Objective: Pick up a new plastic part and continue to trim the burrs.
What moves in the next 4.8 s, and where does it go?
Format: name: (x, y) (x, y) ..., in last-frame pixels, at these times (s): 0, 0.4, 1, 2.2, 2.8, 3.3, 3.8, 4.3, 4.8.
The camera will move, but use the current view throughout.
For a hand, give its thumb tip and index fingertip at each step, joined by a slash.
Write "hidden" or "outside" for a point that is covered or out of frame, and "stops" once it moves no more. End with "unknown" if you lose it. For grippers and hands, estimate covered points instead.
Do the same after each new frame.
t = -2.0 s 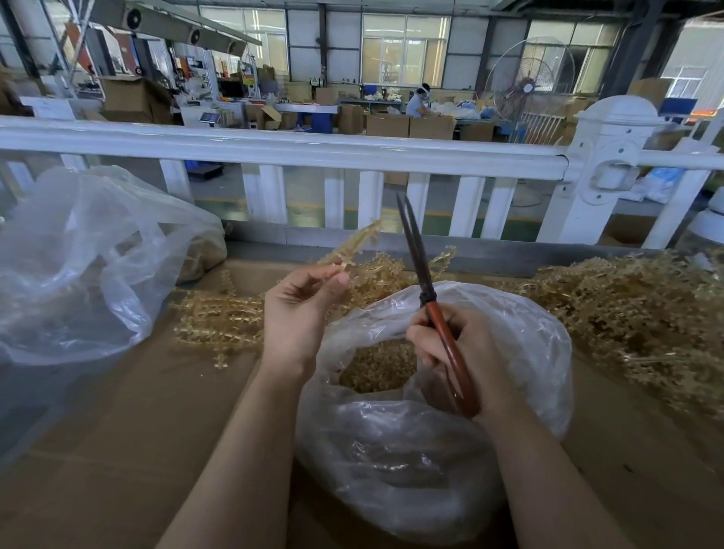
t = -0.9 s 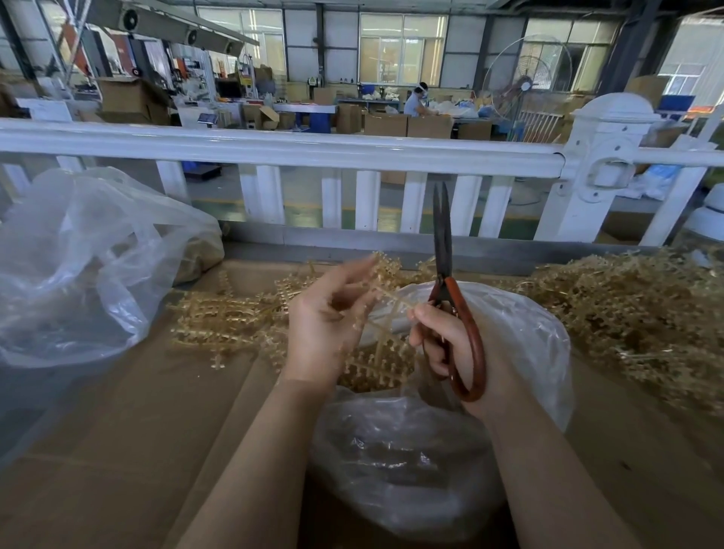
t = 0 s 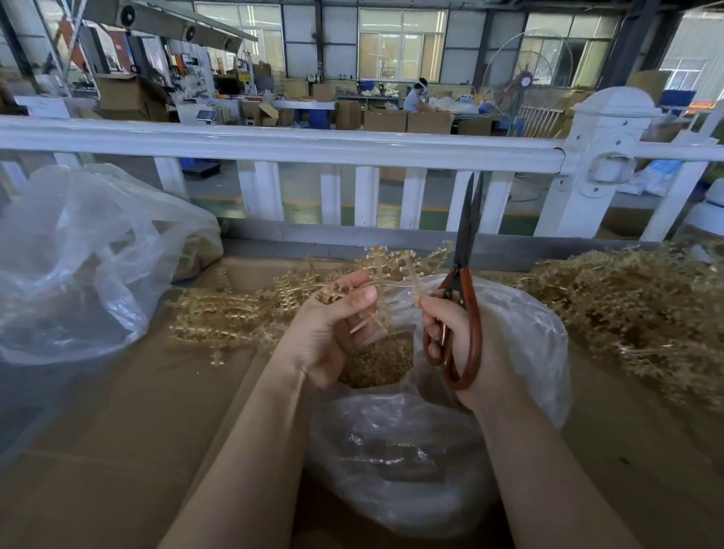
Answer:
red-handled scissors: (459, 283) (439, 285) (440, 287) (422, 297) (407, 310) (407, 310) (409, 309) stops
amber branched plastic part: (385, 289) (377, 289) (370, 284) (342, 267) (341, 266) (340, 266) (341, 267) (341, 266) (345, 271)
left hand: (383, 302)/(374, 277) (398, 308)/(393, 310) (382, 294)/(383, 300) (366, 280)/(366, 279) (367, 286)/(359, 284) (367, 284)/(363, 280) (373, 285)/(365, 285) (372, 285)/(363, 288) (382, 294)/(375, 286)
right hand: (414, 302)/(423, 312) (402, 302)/(410, 321) (405, 307)/(399, 308) (386, 322)/(410, 309) (374, 337)/(406, 321) (375, 337)/(403, 319) (378, 334)/(410, 321) (378, 333)/(410, 326) (379, 329)/(409, 315)

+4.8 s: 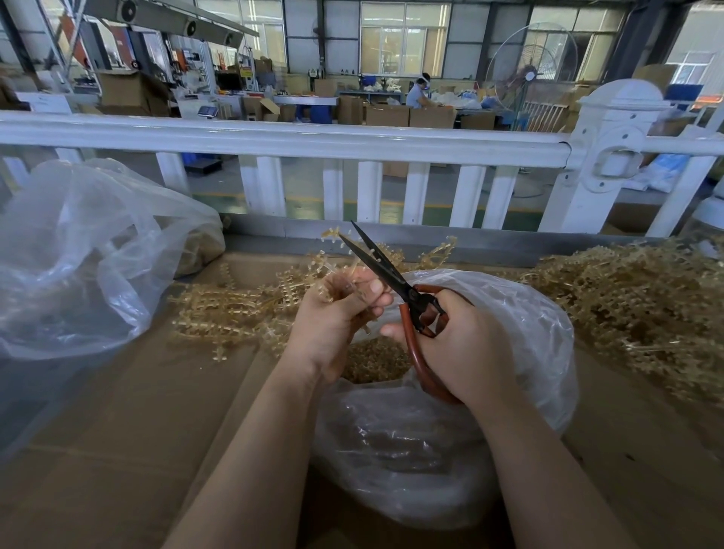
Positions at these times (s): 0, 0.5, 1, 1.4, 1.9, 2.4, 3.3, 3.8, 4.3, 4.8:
amber branched plastic part: (348, 267) (351, 268) (333, 280) (332, 278) (330, 279) (333, 280) (336, 282) (341, 288) stops
left hand: (385, 290)/(378, 282) (387, 290)/(378, 283) (349, 264)/(353, 257) (347, 273)/(349, 266) (345, 270)/(346, 263) (355, 277)/(354, 275) (357, 282)/(362, 277) (364, 284)/(365, 280) (361, 283)/(363, 281) (369, 287)/(368, 288)
right hand: (382, 326)/(412, 312) (387, 325)/(421, 323) (381, 328)/(412, 318) (382, 331)/(401, 306) (381, 333)/(400, 300) (384, 329)/(409, 311) (383, 329)/(419, 317) (385, 329)/(407, 311) stops

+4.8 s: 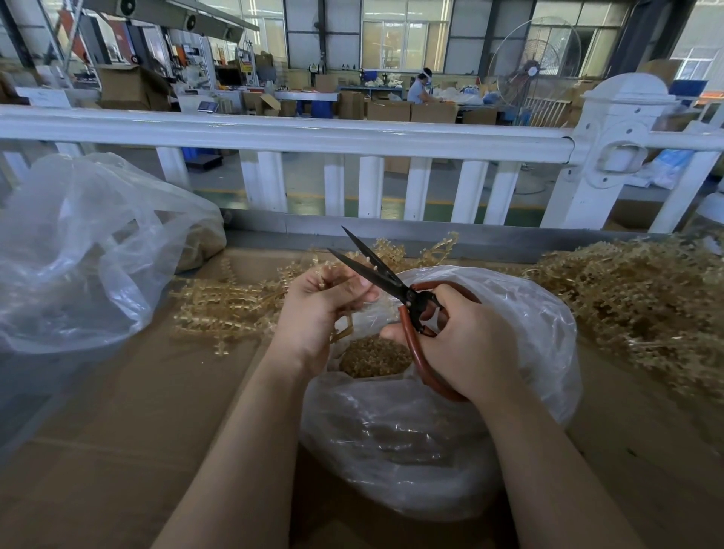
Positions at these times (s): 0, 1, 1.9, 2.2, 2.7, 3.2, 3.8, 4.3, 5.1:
red-handled scissors: (413, 300) (415, 302) (414, 300) (415, 299) (419, 297) (419, 296) (420, 299) (429, 291) (457, 270)
amber branched plastic part: (344, 283) (356, 295) (354, 288) (355, 285) (362, 287) (364, 287) (362, 289) (362, 291) (386, 288)
left hand: (370, 281)/(370, 283) (379, 294)/(380, 291) (357, 270)/(363, 270) (356, 267)/(363, 264) (372, 270)/(378, 267) (372, 269)/(375, 268) (374, 275)/(375, 274) (371, 273)/(373, 276) (403, 328)/(404, 318)
right hand: (383, 324)/(411, 310) (392, 315)/(419, 317) (398, 314)/(419, 320) (396, 312)/(416, 316) (405, 307)/(424, 314) (407, 306)/(425, 320) (400, 308)/(424, 320) (409, 300)/(414, 307) (422, 290)/(427, 302)

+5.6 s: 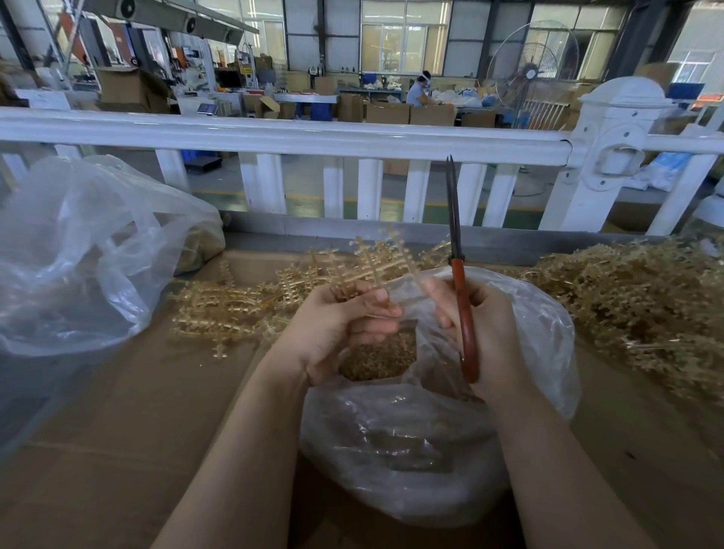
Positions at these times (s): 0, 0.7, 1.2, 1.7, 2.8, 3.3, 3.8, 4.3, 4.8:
red-handled scissors: (458, 269) (413, 299) stops
amber branched plastic part: (373, 268) (341, 250) (344, 248) (342, 248) (344, 249) (345, 251) (340, 252) (339, 265) (337, 262)
left hand: (389, 298)/(392, 301) (363, 277)/(367, 274) (365, 278)/(368, 280) (367, 279)/(371, 277) (366, 280)/(363, 279) (368, 284)/(365, 278) (356, 271)/(361, 270) (360, 280)/(359, 278) (360, 277)/(359, 274)
right hand: (428, 279)/(426, 302) (389, 321)/(401, 307) (387, 325)/(412, 312) (386, 325)/(414, 313) (389, 323)/(418, 317) (392, 322)/(418, 315) (387, 322)/(413, 312) (386, 323)/(411, 311) (386, 323)/(414, 318)

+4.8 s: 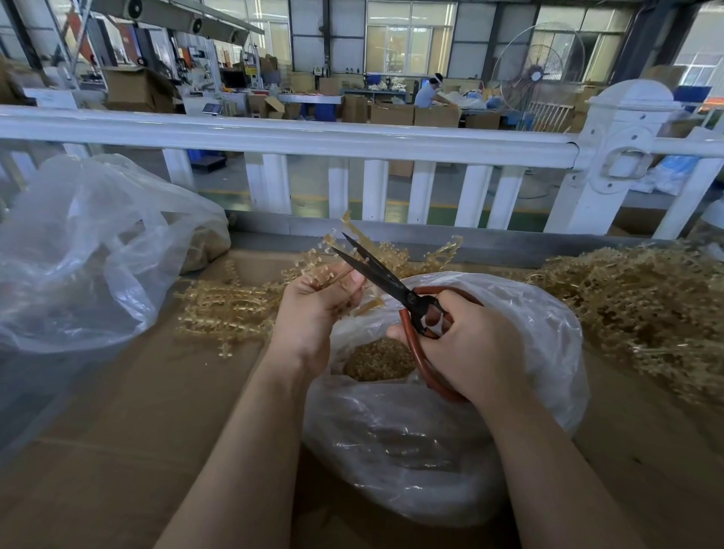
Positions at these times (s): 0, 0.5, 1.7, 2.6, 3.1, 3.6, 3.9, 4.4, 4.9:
red-handled scissors: (415, 304) (416, 305) (430, 290) (418, 303) (418, 305) (417, 305) (418, 306) (423, 303) (418, 307)
amber branched plastic part: (343, 264) (343, 263) (380, 276) (373, 276) (372, 279) (372, 278) (373, 277) (377, 278) (380, 290)
left hand: (365, 279)/(364, 275) (365, 279)/(362, 273) (385, 285)/(388, 290) (359, 281)/(365, 282) (364, 285)/(369, 281) (362, 282)/(364, 280) (363, 279)/(366, 280) (356, 265)/(364, 270) (354, 272)/(364, 269)
right hand: (391, 325)/(419, 320) (391, 324)/(425, 328) (404, 305)/(409, 306) (408, 318)/(425, 320) (409, 318)/(431, 328) (407, 315)/(436, 335) (409, 314)/(436, 334) (413, 306)/(418, 308) (408, 315)/(420, 319)

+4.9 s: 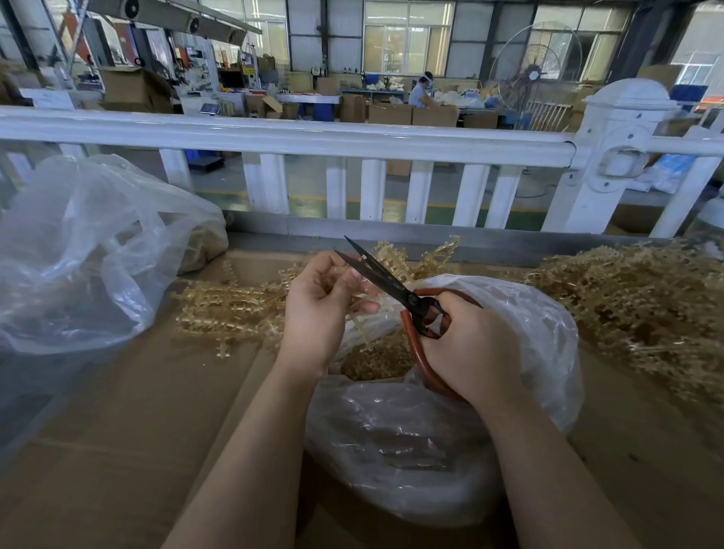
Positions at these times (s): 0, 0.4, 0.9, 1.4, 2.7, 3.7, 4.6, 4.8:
red-handled scissors: (416, 306) (416, 303) (417, 303) (422, 298) (428, 295) (439, 283) (414, 304) (414, 304)
amber branched plastic part: (379, 289) (379, 289) (379, 290) (379, 287) (380, 297) (381, 262) (358, 245) (356, 244)
left hand: (353, 271)/(362, 268) (354, 276)/(361, 281) (359, 275)/(365, 277) (349, 266)/(357, 265) (365, 269)/(371, 272) (391, 282)/(401, 290) (360, 273)/(372, 276) (358, 272)/(369, 275)
right hand: (406, 314)/(419, 318) (404, 314)/(423, 323) (403, 312)/(428, 328) (409, 307)/(411, 294) (402, 309)/(405, 316) (411, 295)/(421, 292) (385, 326)/(412, 311) (386, 326)/(413, 313)

